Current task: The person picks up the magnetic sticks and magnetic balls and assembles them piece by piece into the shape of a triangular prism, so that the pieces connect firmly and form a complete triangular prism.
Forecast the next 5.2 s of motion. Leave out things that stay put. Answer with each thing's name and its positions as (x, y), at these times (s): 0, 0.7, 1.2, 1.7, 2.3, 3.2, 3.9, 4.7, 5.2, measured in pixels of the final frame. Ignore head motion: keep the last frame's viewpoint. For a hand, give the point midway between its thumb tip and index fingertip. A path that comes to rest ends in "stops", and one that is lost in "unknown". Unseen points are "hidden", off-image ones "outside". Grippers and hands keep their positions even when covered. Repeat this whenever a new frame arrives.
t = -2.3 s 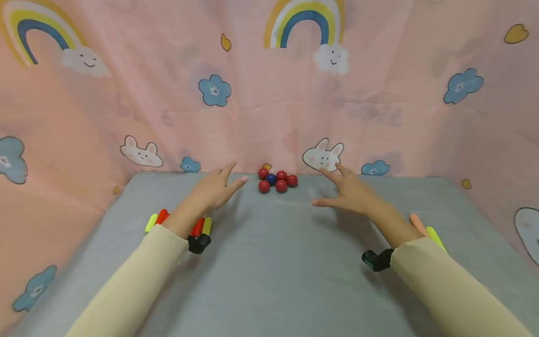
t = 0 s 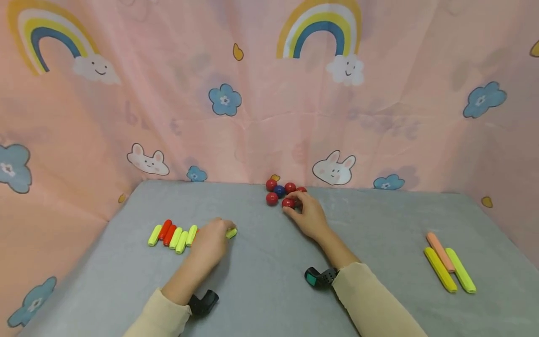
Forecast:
short yellow magnetic stick: (231, 233) (286, 207) (291, 207) (293, 209) (291, 204) (291, 205) (299, 205) stops
red magnetic ball: (288, 204) (300, 195) (302, 193) (302, 194) (303, 201) (308, 209) (317, 210) stops
left hand: (240, 233) (296, 209) (300, 207) (301, 209) (297, 205) (278, 193) (284, 193) (285, 194) (290, 194)
right hand: (292, 203) (306, 192) (313, 188) (310, 190) (307, 195) (300, 207) (309, 206) stops

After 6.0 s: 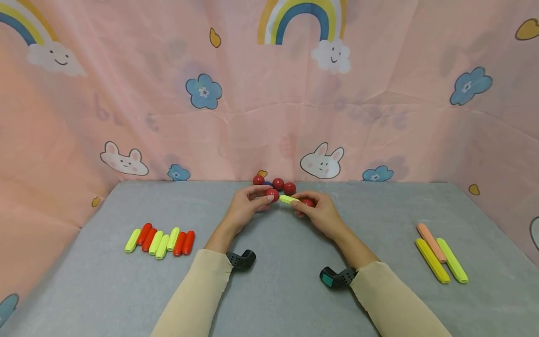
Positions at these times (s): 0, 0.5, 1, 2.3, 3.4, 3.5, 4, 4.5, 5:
short yellow magnetic stick: (288, 199) (287, 202) (291, 209) (299, 209) (299, 209) (299, 209) (299, 209) (299, 207) (303, 206)
red magnetic ball: (307, 204) (306, 213) (304, 223) (308, 225) stops
red magnetic ball: (272, 196) (274, 196) (280, 196) (290, 193) (289, 192) (289, 192) (289, 192) (290, 190) (297, 188)
short red magnetic stick: (179, 243) (179, 243) (179, 243) (179, 243) (182, 240) (183, 238) (189, 225) (224, 203) (266, 190)
left hand: (281, 193) (281, 193) (286, 192) (257, 197) (195, 240) (196, 238) (196, 227) (233, 206) (275, 193)
right hand: (299, 201) (298, 201) (295, 200) (299, 195) (299, 195) (299, 195) (300, 195) (301, 192) (306, 190)

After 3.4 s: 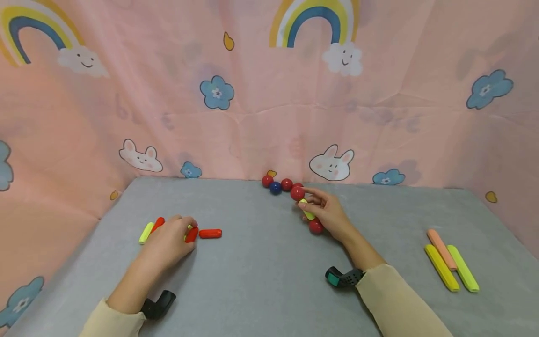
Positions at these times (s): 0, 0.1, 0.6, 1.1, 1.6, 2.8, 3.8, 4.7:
red magnetic ball: (316, 227) (316, 226) (316, 227) (315, 224) (317, 224) (316, 224) (317, 230) (304, 235)
red magnetic ball: (297, 193) (297, 193) (297, 193) (298, 190) (305, 189) (304, 190) (301, 195) (318, 201)
short red magnetic stick: (192, 235) (193, 233) (199, 221) (233, 201) (274, 190) (291, 205) (292, 206) (299, 201)
left hand: (205, 236) (205, 234) (206, 224) (242, 204) (283, 193) (299, 208) (299, 208) (290, 199)

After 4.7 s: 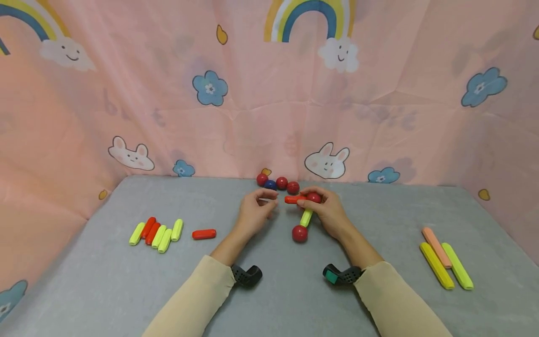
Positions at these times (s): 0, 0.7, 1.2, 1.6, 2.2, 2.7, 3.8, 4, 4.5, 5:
red magnetic ball: (300, 234) (295, 228) (294, 228) (294, 226) (294, 226) (293, 227) (280, 224) stops
red magnetic ball: (313, 199) (315, 198) (315, 198) (316, 197) (316, 198) (316, 198) (315, 221) stops
short red magnetic stick: (294, 199) (296, 195) (296, 195) (298, 193) (297, 194) (297, 194) (308, 207) stops
blue magnetic ball: (270, 184) (271, 187) (270, 187) (276, 184) (282, 188) (284, 188) (298, 188) stops
left hand: (285, 198) (280, 187) (279, 186) (285, 183) (290, 185) (291, 186) (280, 183) (277, 183) (241, 204) (218, 223)
right hand: (306, 197) (308, 194) (307, 194) (308, 193) (309, 193) (309, 192) (309, 189) stops

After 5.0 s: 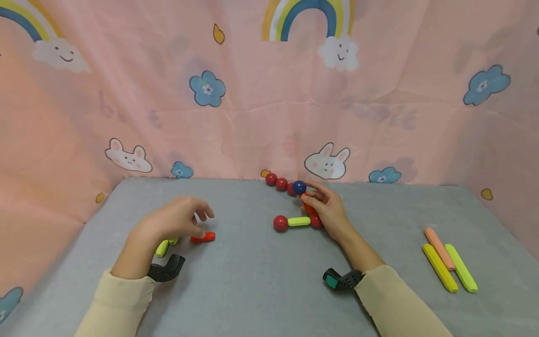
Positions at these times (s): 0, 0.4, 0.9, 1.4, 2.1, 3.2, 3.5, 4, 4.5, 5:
short yellow magnetic stick: (299, 222) (298, 221) (299, 222) (299, 222) (299, 222) (300, 224) (299, 224) (292, 225) (290, 227) (289, 229)
red magnetic ball: (280, 223) (281, 223) (280, 224) (280, 224) (280, 224) (282, 228) (281, 228) (274, 225) (272, 227) (269, 222)
red magnetic ball: (317, 222) (316, 222) (316, 222) (316, 221) (316, 222) (317, 222) (316, 222) (309, 227) stops
short red magnetic stick: (308, 207) (309, 208) (308, 207) (308, 207) (308, 207) (305, 208) (305, 208) (301, 210) (297, 214) (298, 216)
blue magnetic ball: (299, 187) (300, 188) (299, 188) (299, 187) (299, 187) (294, 192) (293, 192) (292, 194) (288, 200) (289, 202)
short red magnetic stick: (203, 238) (208, 234) (241, 210) (274, 193) (283, 206) (288, 209) (287, 209) (283, 208) (281, 211) (280, 215)
left hand: (217, 226) (220, 236) (253, 209) (286, 189) (295, 198) (300, 208) (299, 208) (293, 206) (292, 210) (291, 217)
right hand: (311, 188) (311, 189) (310, 189) (310, 190) (311, 189) (307, 191) (306, 193) (302, 199) (303, 206) (304, 220)

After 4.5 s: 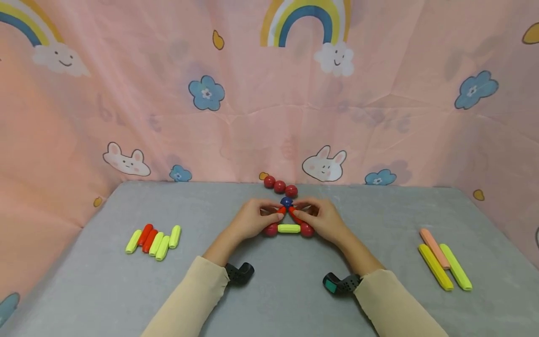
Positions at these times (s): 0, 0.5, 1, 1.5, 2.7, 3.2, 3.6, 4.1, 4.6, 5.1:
short yellow magnetic stick: (175, 237) (175, 237) (175, 237) (175, 237) (174, 235) (178, 233) (184, 227) (196, 218) (221, 204) (259, 189)
left hand: (291, 212) (289, 219) (285, 225) (261, 217) (190, 229) (195, 231) (200, 224) (210, 215) (236, 202) (272, 188)
right hand: (301, 208) (302, 221) (301, 228) stops

